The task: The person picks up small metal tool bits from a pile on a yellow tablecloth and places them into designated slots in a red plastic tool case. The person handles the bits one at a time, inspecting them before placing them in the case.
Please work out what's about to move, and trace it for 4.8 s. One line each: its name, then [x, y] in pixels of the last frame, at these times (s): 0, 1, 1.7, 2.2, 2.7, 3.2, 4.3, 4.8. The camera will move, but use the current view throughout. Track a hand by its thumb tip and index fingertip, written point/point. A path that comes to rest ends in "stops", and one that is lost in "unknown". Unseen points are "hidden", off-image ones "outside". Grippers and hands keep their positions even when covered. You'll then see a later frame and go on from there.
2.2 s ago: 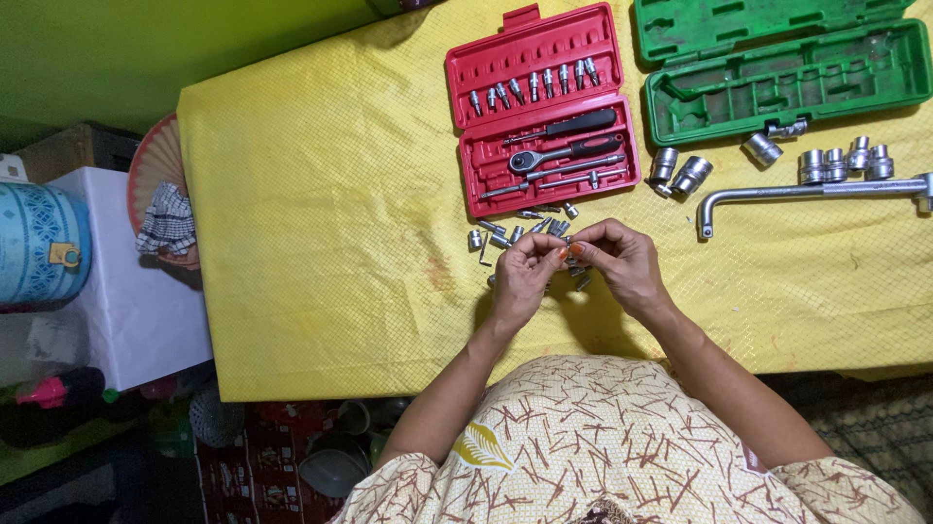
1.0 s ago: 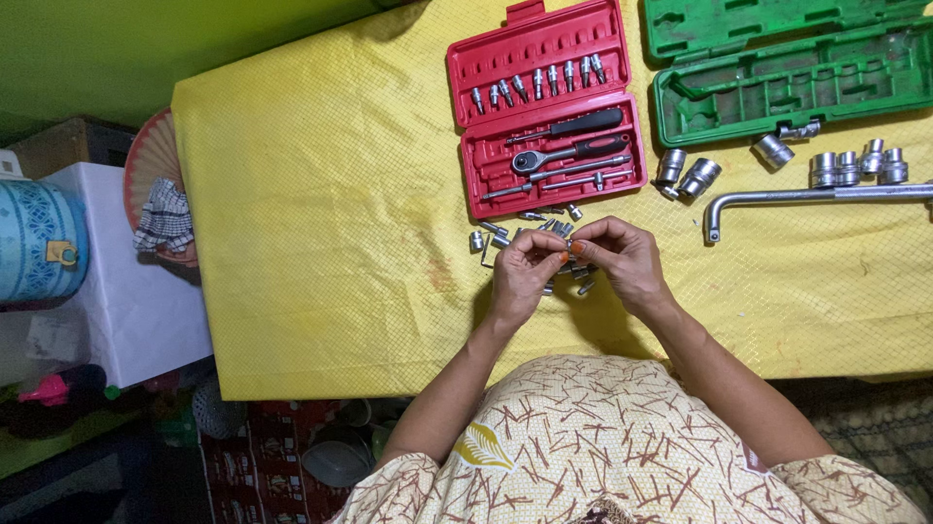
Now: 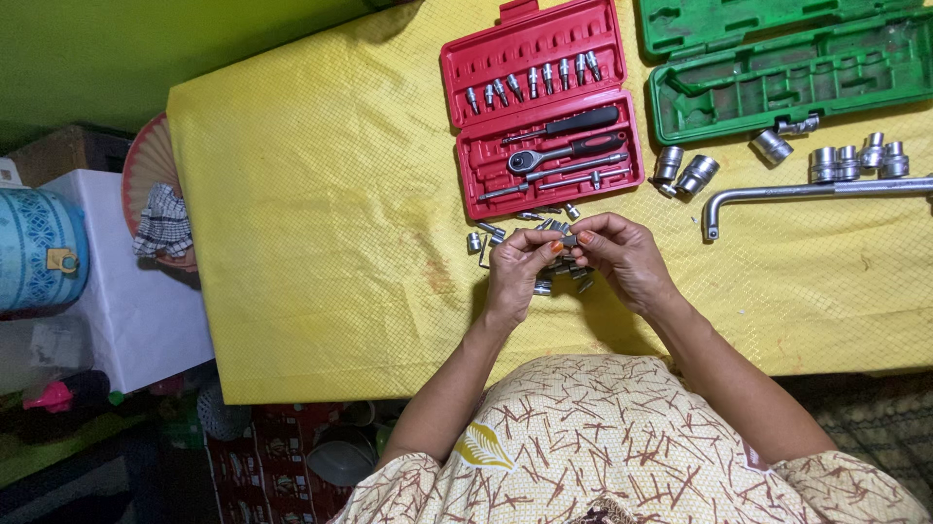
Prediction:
small chrome bit socket: [569, 240] [564, 244] [563, 239] [603, 158] [614, 68] [613, 82] stops
left hand: [557, 246]/[557, 235] [555, 245]/[553, 243] [557, 238]/[559, 227] [579, 157]/[584, 123] [590, 90]/[608, 51] [587, 86]/[599, 58] [501, 273]/[508, 264] [527, 264]/[532, 245]
right hand: [585, 234]/[577, 227] [577, 241]/[573, 236] [576, 242]/[573, 232] [613, 153]/[604, 142] [621, 46]/[625, 32] [644, 44]/[630, 32] [600, 265]/[590, 251] [584, 242]/[583, 224]

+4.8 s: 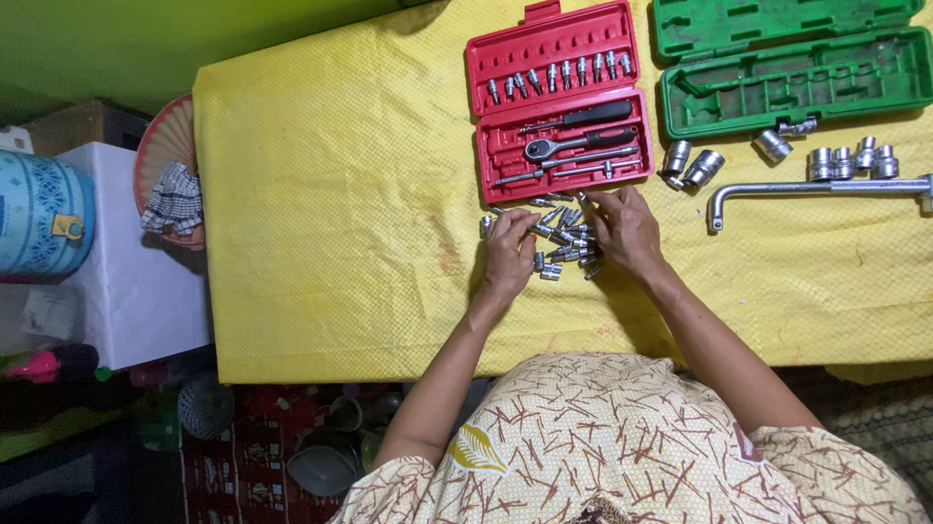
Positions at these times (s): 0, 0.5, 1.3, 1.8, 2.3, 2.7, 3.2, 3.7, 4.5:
small chrome bit socket: [582, 198] [577, 202] [545, 227] [547, 237] [549, 236] [547, 235] stops
left hand: [532, 236]/[539, 217] [550, 226]/[557, 209] [537, 230]/[545, 216] [552, 250]/[552, 215] [551, 248]/[553, 214] [547, 247]/[552, 214] [545, 240]/[547, 216] stops
right hand: [590, 216]/[590, 198] [579, 208]/[587, 203] [587, 249]/[549, 226] [581, 250]/[551, 230] [587, 245]/[556, 221] [591, 247]/[553, 224] [591, 247]/[553, 225] [593, 249]/[553, 226] [585, 256]/[553, 235]

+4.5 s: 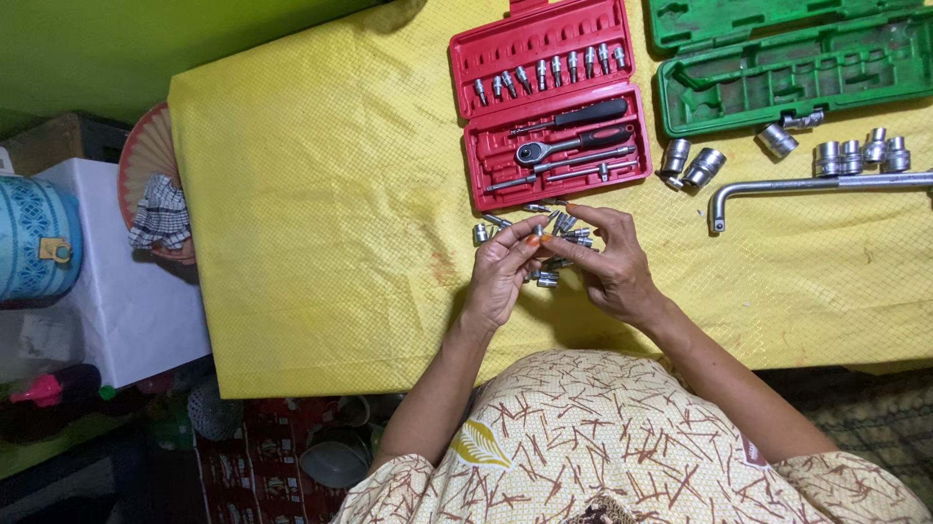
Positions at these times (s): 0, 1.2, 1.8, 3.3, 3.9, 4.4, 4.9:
small chrome bit socket: [538, 233] [545, 239] [544, 240] [560, 244] stops
left hand: [537, 241]/[543, 220] [539, 245]/[543, 222] [538, 249]/[541, 223] [556, 255]/[551, 235] [555, 255]/[555, 240] [549, 250]/[550, 232] [553, 250]/[552, 232]
right hand: [581, 259]/[547, 241] [595, 252]/[551, 228] [590, 251]/[551, 229] [574, 245]/[569, 237] stops

